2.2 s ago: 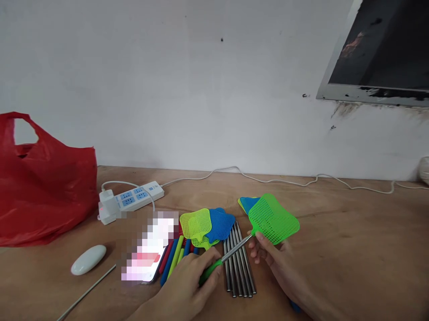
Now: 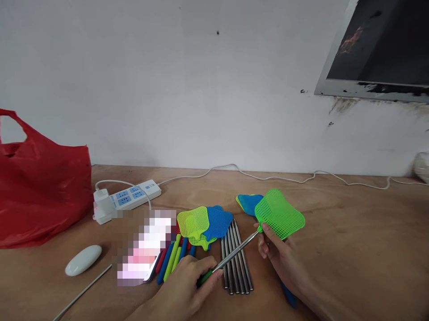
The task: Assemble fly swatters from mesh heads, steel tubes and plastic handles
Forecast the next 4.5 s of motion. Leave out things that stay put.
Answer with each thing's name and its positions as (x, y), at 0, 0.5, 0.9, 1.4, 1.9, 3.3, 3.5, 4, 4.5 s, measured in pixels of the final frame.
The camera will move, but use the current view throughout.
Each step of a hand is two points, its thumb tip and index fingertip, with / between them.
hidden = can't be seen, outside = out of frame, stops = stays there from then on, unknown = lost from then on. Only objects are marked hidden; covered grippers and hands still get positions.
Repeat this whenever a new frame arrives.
green fly swatter: (262, 226) (260, 230) (264, 233) (277, 221) (262, 235) (264, 238) stops
steel tube: (244, 258) (244, 258) (244, 258) (244, 258) (244, 258) (243, 240) (246, 237) (260, 218) (267, 231)
blue plastic handle: (192, 251) (192, 251) (192, 251) (192, 251) hidden (199, 260) (204, 262) (211, 255) (214, 260)
left hand: (221, 272)/(212, 290) (225, 270)/(215, 288) (217, 273)/(215, 280) (217, 273)/(227, 266) (211, 265)/(219, 270) (199, 255)/(201, 255) (202, 260)/(206, 260) (214, 256)/(221, 252) (220, 257)/(221, 263)
right hand: (261, 227)/(257, 230) (260, 229)/(256, 234) (264, 233)/(256, 238) (263, 231)/(254, 236) (251, 228)/(250, 223) (251, 253)/(241, 237) (253, 246)/(244, 230) (262, 222)/(257, 215) (272, 214)/(264, 230)

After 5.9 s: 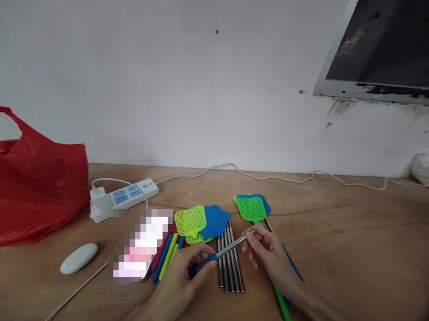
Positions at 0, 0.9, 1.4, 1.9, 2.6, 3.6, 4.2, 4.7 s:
steel tube: (233, 245) (256, 233) (262, 235) (259, 239) (258, 238) (254, 272) (260, 280) (243, 238)
blue plastic handle: (202, 266) (240, 277) (284, 290) (289, 294) (289, 294) (313, 303) (308, 309) (213, 268)
blue mesh head: (216, 221) (216, 221) (218, 235) (221, 251) (218, 269) (203, 240) (210, 244) (274, 207)
left hand: (217, 261)/(218, 264) (206, 253)/(209, 235) (209, 261)/(219, 243) (213, 266)/(221, 242) (214, 265)/(214, 240) (194, 226)/(191, 229) (201, 233)/(197, 232) (210, 244)/(210, 257)
right hand: (247, 232)/(245, 239) (258, 221)/(253, 233) (256, 219)/(256, 238) (253, 223)/(250, 242) (252, 223)/(249, 242) (241, 258)/(240, 289) (240, 259)/(245, 292) (255, 225)/(248, 227)

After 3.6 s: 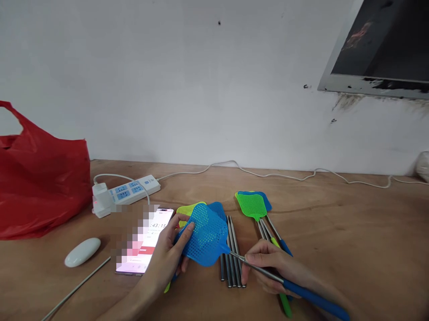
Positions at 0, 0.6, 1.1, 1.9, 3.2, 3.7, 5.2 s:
steel tube: (256, 267) (262, 275) (246, 234) (235, 252) (236, 249) (236, 252) (231, 251)
blue plastic handle: (315, 299) (310, 304) (215, 262) (207, 271) (207, 272) (207, 273) (205, 276)
blue mesh head: (204, 235) (212, 240) (276, 204) (276, 219) (272, 216) (275, 221) (269, 214)
left hand: (196, 222)/(192, 225) (202, 228)/(199, 228) (211, 239)/(211, 252) (225, 266)/(220, 282) (226, 265)/(217, 287) (228, 265)/(217, 287) (222, 271)/(218, 285)
right hand: (243, 254)/(242, 284) (242, 254)/(246, 287) (257, 221)/(250, 224) (249, 239)/(246, 237) (249, 230)/(246, 236) (248, 234)/(248, 246) (256, 226)/(257, 238)

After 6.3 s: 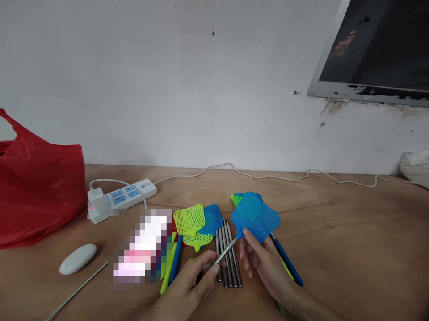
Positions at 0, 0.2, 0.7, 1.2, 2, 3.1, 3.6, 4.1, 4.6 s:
steel tube: (226, 251) (230, 247) (240, 241) (251, 239) (254, 248) stops
blue plastic handle: (202, 276) (208, 272) (220, 286) (263, 286) (267, 292) stops
blue mesh head: (255, 218) (260, 214) (256, 203) (242, 202) (241, 211) stops
steel tube: (235, 258) (235, 258) (235, 258) (235, 258) (235, 258) (240, 231) (259, 225) (256, 235) (253, 237)
left hand: (219, 267)/(223, 261) (222, 271)/(222, 268) (228, 273)/(214, 310) (225, 272)/(209, 301) (209, 254)/(205, 270) (202, 245)/(207, 239) (198, 246)/(201, 239) (199, 249)/(202, 252) (182, 246)/(187, 240)
right hand: (246, 230)/(245, 245) (253, 223)/(250, 238) (240, 231)/(240, 242) (244, 226)/(245, 236) (236, 250)/(236, 252) (246, 247)/(241, 243) (252, 222)/(250, 215) (255, 219)/(246, 226) (252, 222)/(243, 231)

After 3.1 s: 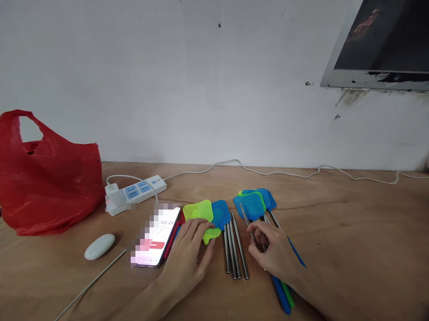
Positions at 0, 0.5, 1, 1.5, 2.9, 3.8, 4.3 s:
steel tube: (249, 225) (268, 219) (265, 228) (262, 231) (253, 224) (248, 236) (264, 227)
blue plastic handle: hidden hidden hidden hidden (213, 252) (216, 254) (255, 276)
left hand: (211, 238)/(215, 232) (207, 239)/(210, 232) (208, 241)/(211, 244) (192, 238)/(197, 233) (219, 252)/(221, 249) (224, 250)/(219, 253) (221, 255)/(227, 236)
right hand: (254, 241)/(249, 237) (261, 217)/(258, 210) (263, 214)/(254, 221) (260, 217)/(250, 225) (264, 214)/(261, 221) (247, 231)/(239, 239) (262, 213)/(261, 233)

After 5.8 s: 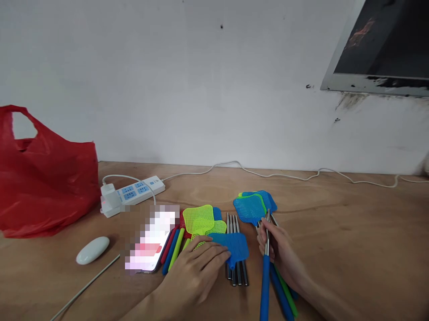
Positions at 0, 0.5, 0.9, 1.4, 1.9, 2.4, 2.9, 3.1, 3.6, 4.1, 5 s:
steel tube: (267, 232) (272, 234) (258, 263) (256, 265) (258, 275) (257, 267) (258, 267) (259, 268) (261, 266) (245, 237) (238, 248)
blue plastic handle: (265, 289) (293, 290) (311, 301) (307, 301) (306, 306) (304, 302) (307, 301) (304, 301) (303, 302) (215, 265) (210, 269)
blue mesh head: (229, 249) (215, 238) (211, 231) (210, 232) (210, 237) (210, 230) (211, 231) (213, 232) (215, 226) (278, 204) (274, 216)
left hand: (218, 261)/(237, 257) (203, 251)/(225, 245) (196, 244)/(224, 234) (199, 245)/(223, 237) (209, 256)/(228, 248) (201, 225)/(202, 211) (204, 225)/(203, 211) (205, 226)/(203, 211) (206, 224)/(203, 208) (220, 239)/(215, 256) (231, 261)/(222, 278)
right hand: (261, 217)/(263, 241) (264, 215)/(272, 244) (247, 249)/(261, 279) (245, 254)/(256, 283) (242, 257)/(252, 286) (243, 251)/(254, 277) (245, 253)/(256, 282) (243, 253)/(253, 281) (243, 245)/(245, 269) (257, 221)/(246, 226) (252, 233)/(250, 231)

